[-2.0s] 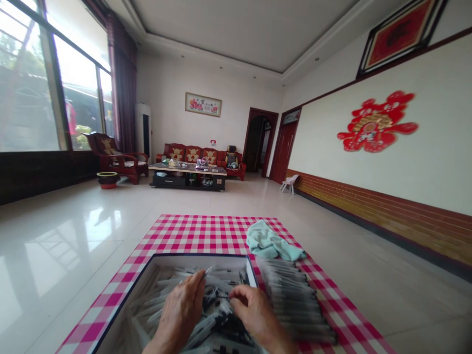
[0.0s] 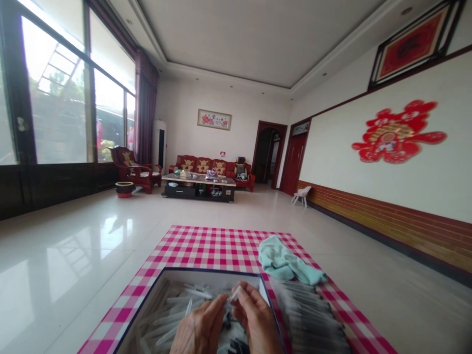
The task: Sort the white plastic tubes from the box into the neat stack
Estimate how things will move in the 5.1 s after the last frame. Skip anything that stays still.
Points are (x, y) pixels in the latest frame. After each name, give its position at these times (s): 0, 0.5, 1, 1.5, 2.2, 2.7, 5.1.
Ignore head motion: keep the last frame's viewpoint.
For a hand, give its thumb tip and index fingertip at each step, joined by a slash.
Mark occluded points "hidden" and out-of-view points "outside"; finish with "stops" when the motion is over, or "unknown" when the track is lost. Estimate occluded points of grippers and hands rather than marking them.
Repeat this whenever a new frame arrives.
left hand: (221, 309)/(230, 298) (220, 309)/(231, 298) (221, 309)/(231, 298) (218, 309)/(219, 327) (212, 313)/(219, 323) (219, 308)/(226, 305) (200, 301)/(206, 305)
right hand: (240, 287)/(238, 284) (238, 289)/(235, 286) (238, 290)/(233, 289) (231, 292)/(229, 293) (231, 294)/(230, 297) (223, 297)/(223, 295) outside/(213, 352)

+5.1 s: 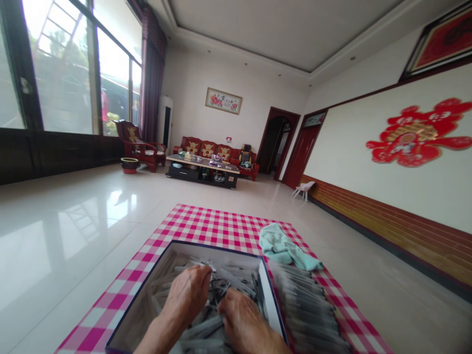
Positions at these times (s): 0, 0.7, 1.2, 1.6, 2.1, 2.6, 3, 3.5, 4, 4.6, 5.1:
translucent white plastic tube: (204, 265) (213, 276) (210, 279) (206, 276) (207, 274) (208, 275) (209, 274) (211, 276) (210, 277) (206, 275) (206, 275)
thin dark pen refill: hidden hidden hidden hidden hidden (240, 319) (240, 263) (233, 267) (228, 269) hidden hidden
left hand: (207, 272)/(212, 276) (214, 258)/(219, 265) (214, 281)/(216, 288) (212, 273)/(216, 270) (214, 269)/(214, 275) (215, 271)/(217, 267) (216, 270)/(219, 274) (221, 274)/(223, 279) (218, 274)/(219, 283) (214, 272)/(220, 261) (213, 271)/(217, 271)
right hand: (232, 319)/(217, 314) (228, 310)/(220, 305) (229, 328)/(217, 317) (251, 299)/(238, 298) (246, 317)/(234, 319) (250, 319)/(240, 322) (251, 255)/(249, 256) (243, 260)/(240, 262) (242, 260)/(240, 259) (233, 279)/(225, 280) (234, 296)/(227, 298)

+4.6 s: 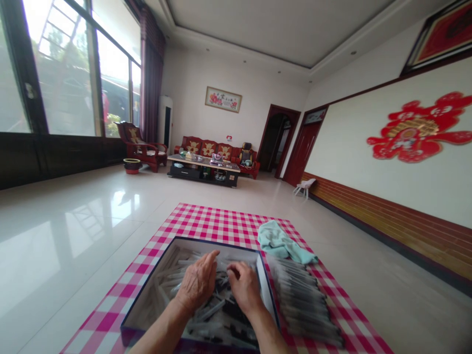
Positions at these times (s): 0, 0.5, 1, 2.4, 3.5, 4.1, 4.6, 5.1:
translucent white plastic tube: (207, 266) (207, 267) (207, 265) (213, 268) (217, 271) (217, 271) (219, 272) (221, 271)
left hand: (215, 264)/(220, 254) (214, 263)/(218, 263) (214, 262)/(218, 263) (219, 267)/(220, 276) (220, 271)/(222, 280) (220, 272)/(223, 280) (221, 273)/(223, 283) (222, 275)/(224, 286)
right hand: (232, 271)/(225, 271) (234, 286)/(227, 288) (232, 273)/(229, 274) (225, 265)/(222, 263) (231, 265)/(226, 275) (230, 264)/(227, 276) (230, 265)/(228, 279) (230, 263)/(228, 283)

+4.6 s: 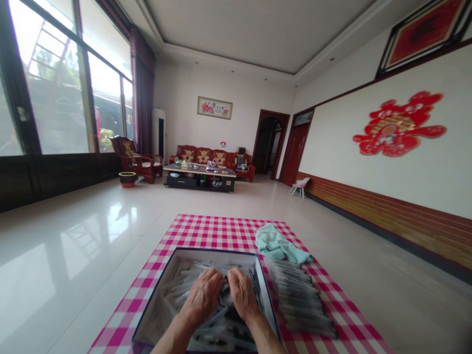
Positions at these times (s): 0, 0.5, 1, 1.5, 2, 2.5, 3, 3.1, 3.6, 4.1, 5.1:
translucent white plastic tube: (219, 278) (222, 278) (219, 274) (207, 265) (201, 261) (210, 266) (219, 270) (220, 270) (221, 270) (222, 271) (226, 276)
left hand: (221, 280)/(224, 289) (223, 282)/(225, 292) (219, 271)/(220, 272) (209, 258)/(212, 269) (201, 265)/(205, 257) (210, 269)/(214, 258) (217, 273)/(222, 267) (219, 274)/(224, 270) (220, 275)/(225, 272) (219, 277)/(223, 277) (222, 283)/(222, 293)
right hand: (229, 271)/(228, 285) (229, 269)/(228, 288) (237, 262)/(231, 284) (226, 269)/(218, 296) (209, 332)/(204, 343) (220, 312)/(212, 313) unknown

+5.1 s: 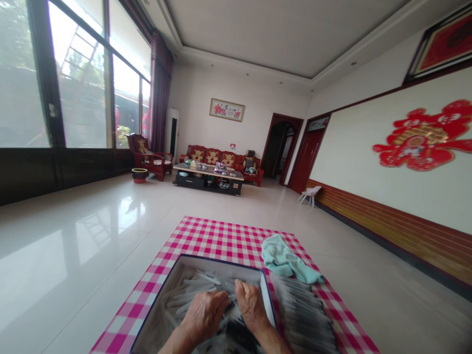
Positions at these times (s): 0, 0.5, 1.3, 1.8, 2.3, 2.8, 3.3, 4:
translucent white plastic tube: (229, 292) (230, 290) (229, 284) (297, 305) (301, 318) (302, 319) hidden hidden
translucent white plastic tube: hidden hidden hidden hidden hidden hidden (208, 282) (231, 290)
left hand: (225, 300)/(224, 311) (223, 297)/(225, 304) (219, 296)/(228, 274) (219, 289)/(224, 270) (218, 289)/(224, 275) (216, 289)/(222, 276) (211, 288)/(217, 277) (228, 301)/(239, 288)

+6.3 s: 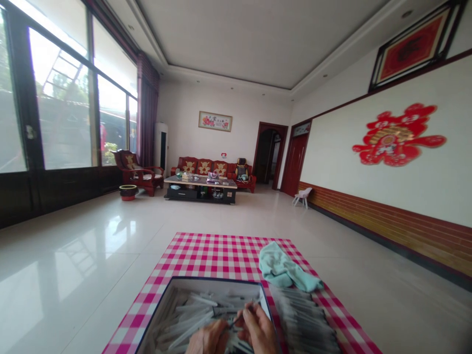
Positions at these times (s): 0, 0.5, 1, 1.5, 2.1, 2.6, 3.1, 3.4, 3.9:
translucent white plastic tube: hidden hidden (221, 324) (223, 321) (233, 330) hidden hidden hidden hidden
right hand: (246, 306)/(245, 306) (244, 306)/(242, 308) (238, 309)/(238, 317) (235, 326)/(229, 321) (245, 335)/(235, 332) outside outside (225, 338)/(220, 340) (229, 320)/(226, 319)

